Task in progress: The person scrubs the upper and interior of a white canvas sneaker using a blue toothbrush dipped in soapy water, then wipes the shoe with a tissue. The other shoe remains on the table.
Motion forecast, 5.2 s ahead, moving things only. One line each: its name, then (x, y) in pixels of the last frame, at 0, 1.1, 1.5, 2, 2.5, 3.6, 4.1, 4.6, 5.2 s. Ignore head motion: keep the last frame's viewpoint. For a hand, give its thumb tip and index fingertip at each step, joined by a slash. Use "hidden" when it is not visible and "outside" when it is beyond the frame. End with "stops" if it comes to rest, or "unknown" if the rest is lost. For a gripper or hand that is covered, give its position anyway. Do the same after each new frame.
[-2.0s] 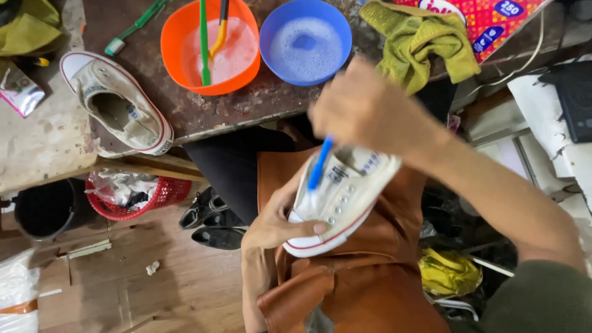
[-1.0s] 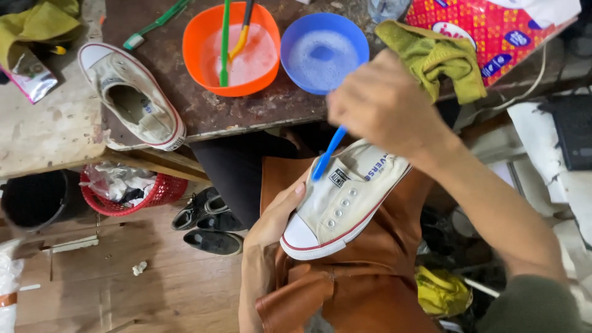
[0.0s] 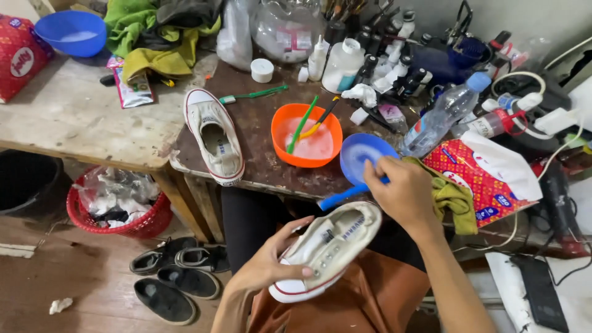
white canvas sneaker: (327, 252) (320, 252) (322, 255) (326, 261) (319, 257) (325, 242) (325, 236) (324, 237) (328, 242)
blue toothbrush: (359, 190) (341, 124) (346, 130) (357, 142) (318, 165) (335, 129) (338, 129) (348, 138) (391, 158)
left hand: (312, 273)/(313, 219) (302, 263)/(307, 224) (305, 268)/(309, 223) (308, 270)/(314, 228) (302, 269)/(306, 225) (305, 259)/(308, 218) (308, 267)/(303, 210) (308, 271)/(307, 229) (304, 262)/(302, 229)
right hand: (370, 163)/(388, 184) (363, 103)/(368, 119) (369, 107)/(372, 126) (379, 122)/(382, 145) (331, 141)/(337, 154) (351, 101)/(354, 119) (357, 103)/(355, 96) (361, 116)/(368, 134) (414, 133)/(418, 157)

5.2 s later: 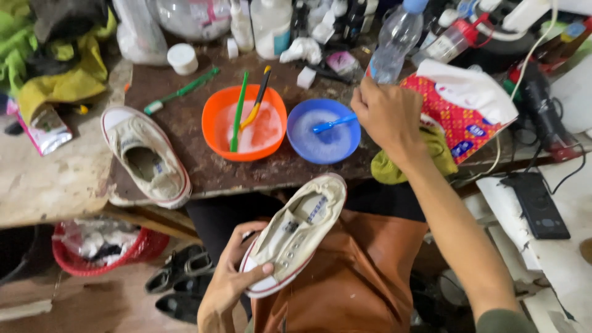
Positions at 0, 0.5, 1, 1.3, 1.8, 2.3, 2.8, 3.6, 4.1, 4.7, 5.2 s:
white canvas sneaker: (296, 235) (296, 227) (303, 228) (310, 228) (321, 234) (330, 258) (336, 267) (338, 267) (344, 263) (330, 264) (334, 263)
blue toothbrush: (344, 120) (351, 111) (360, 131) (365, 130) (353, 158) (335, 228) (339, 242) (347, 232) (355, 218) (330, 239) (332, 234)
left hand: (273, 265)/(267, 228) (276, 259)/(272, 222) (280, 261)/(272, 225) (288, 261)/(283, 223) (284, 240)/(299, 223) (307, 270)/(317, 230) (318, 288)/(327, 232) (318, 289)/(328, 234) (320, 288)/(327, 232) (327, 293)/(327, 226) (327, 291)/(326, 225)
right hand: (361, 84)/(371, 110) (368, 80)/(378, 107) (382, 105)/(395, 127) (385, 102)/(395, 126) (356, 150)/(376, 151) (336, 230)/(363, 211) (344, 243)/(354, 231) (353, 231)/(361, 223) (359, 218)/(362, 207) (332, 235)/(345, 231) (333, 233)/(341, 227)

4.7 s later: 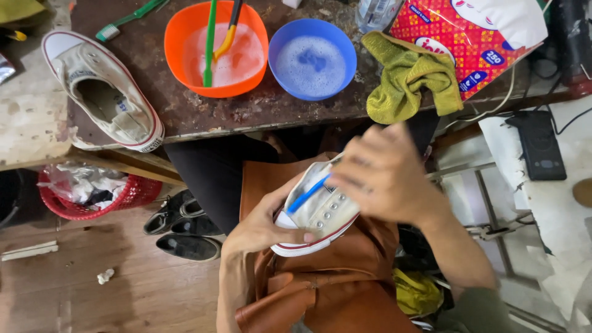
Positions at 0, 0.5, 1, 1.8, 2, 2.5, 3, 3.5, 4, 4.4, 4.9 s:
white canvas sneaker: (320, 209) (324, 208) (334, 207) (333, 212) (332, 211) (332, 217) (330, 220) (326, 212) (320, 213) (316, 207) (314, 208)
blue toothbrush: (320, 184) (323, 179) (333, 181) (343, 171) (338, 174) (338, 176) (336, 181) (328, 179) (325, 174) (330, 156) (319, 165)
left hand: (316, 238)/(318, 170) (317, 236)/(317, 169) (332, 232)/(325, 170) (302, 200)/(317, 175) (304, 199)/(320, 171) (303, 204)/(323, 178) (304, 203)/(324, 179) (298, 201)/(320, 172) (292, 199)/(316, 173) (285, 198)/(303, 173) (281, 200)/(305, 166)
right hand: (322, 180)/(337, 175) (324, 178)/(332, 171) (334, 177)/(340, 175) (346, 173)/(347, 165) (342, 170)/(346, 166) (341, 177)/(343, 170) (342, 175)/(343, 172) (332, 180)/(336, 171) (331, 170)/(328, 169) (331, 159)/(338, 146) (318, 164)/(318, 158)

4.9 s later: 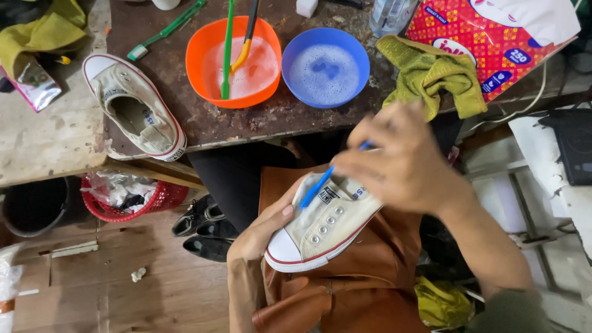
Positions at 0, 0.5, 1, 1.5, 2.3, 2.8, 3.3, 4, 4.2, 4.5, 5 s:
white canvas sneaker: (326, 216) (331, 221) (328, 211) (330, 206) (327, 213) (328, 222) (335, 230) (355, 240) (355, 242) (360, 251) (366, 250)
blue toothbrush: (329, 173) (334, 176) (333, 182) (326, 198) (325, 197) (327, 195) (348, 181) (386, 206) (386, 212) (384, 219) (401, 214)
left hand: (292, 208)/(317, 174) (310, 251)/(318, 178) (318, 242)/(315, 173) (326, 250)/(318, 175) (313, 256)/(305, 174) (312, 256)/(312, 180) (309, 263)/(321, 192) (327, 272)/(345, 204) (331, 270)/(353, 207) (333, 282)/(359, 217) (336, 278)/(358, 209)
right hand: (329, 172)/(329, 166) (336, 177)/(336, 171) (343, 167)/(339, 181) (329, 199)/(333, 192) (325, 199)/(330, 190) (329, 189)/(331, 191) (348, 179)/(359, 169) (388, 205)/(397, 200) (381, 210)/(390, 208) (384, 219)/(398, 219) (397, 214)/(421, 219)

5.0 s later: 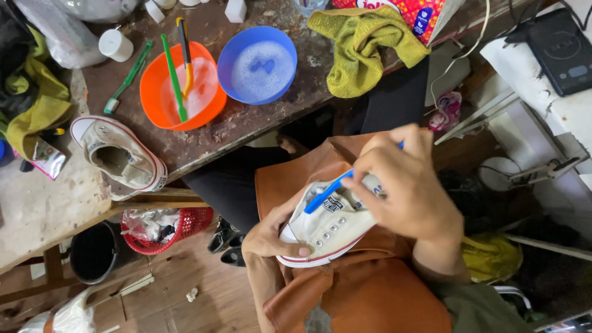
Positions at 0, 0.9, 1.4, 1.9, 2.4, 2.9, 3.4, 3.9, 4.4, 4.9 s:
white canvas sneaker: (335, 220) (327, 215) (328, 216) (320, 218) (318, 215) (317, 217) stops
blue toothbrush: (346, 178) (346, 167) (343, 163) (339, 164) (337, 164) (335, 169) (337, 165) (336, 172) (333, 175) (311, 192)
left hand: (309, 253)/(322, 184) (301, 256)/(318, 182) (300, 256)/(313, 185) (296, 258)/(311, 192) (295, 258)/(309, 188) (298, 254)/(303, 185) (296, 255)/(302, 186) (294, 261)/(301, 187) (298, 253)/(302, 187) (300, 252)/(301, 184)
right hand: (344, 179)/(363, 177) (341, 167)/(367, 166) (340, 163)/(366, 164) (337, 163)/(364, 162) (336, 161)/(362, 163) (332, 165)/(357, 167) (334, 162)/(357, 163) (330, 171)/(352, 173) (331, 171)/(332, 175) (310, 189)/(307, 195)

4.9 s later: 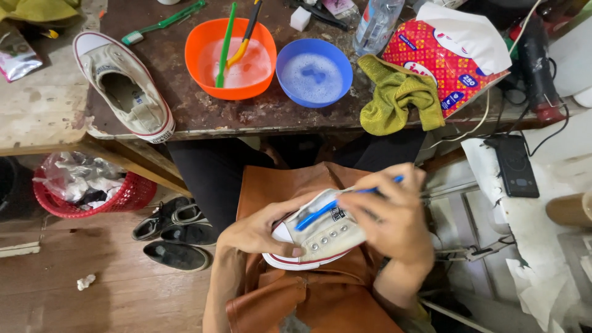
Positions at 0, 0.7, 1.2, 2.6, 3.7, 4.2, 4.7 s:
white canvas sneaker: (326, 228) (328, 216) (326, 220) (316, 209) (312, 224) (315, 225) (332, 228)
blue toothbrush: (344, 200) (358, 186) (340, 197) (344, 189) hidden hidden (376, 191)
left hand: (301, 255)/(325, 191) (302, 246)/(321, 184) (306, 247)/(323, 187) (299, 231)/(308, 186) (296, 249)/(314, 196) (299, 249)/(317, 195) (301, 255)/(319, 198)
right hand: (343, 197)/(341, 202) (360, 184)/(363, 181) (339, 194)/(341, 197) (351, 187)/(401, 140) unknown

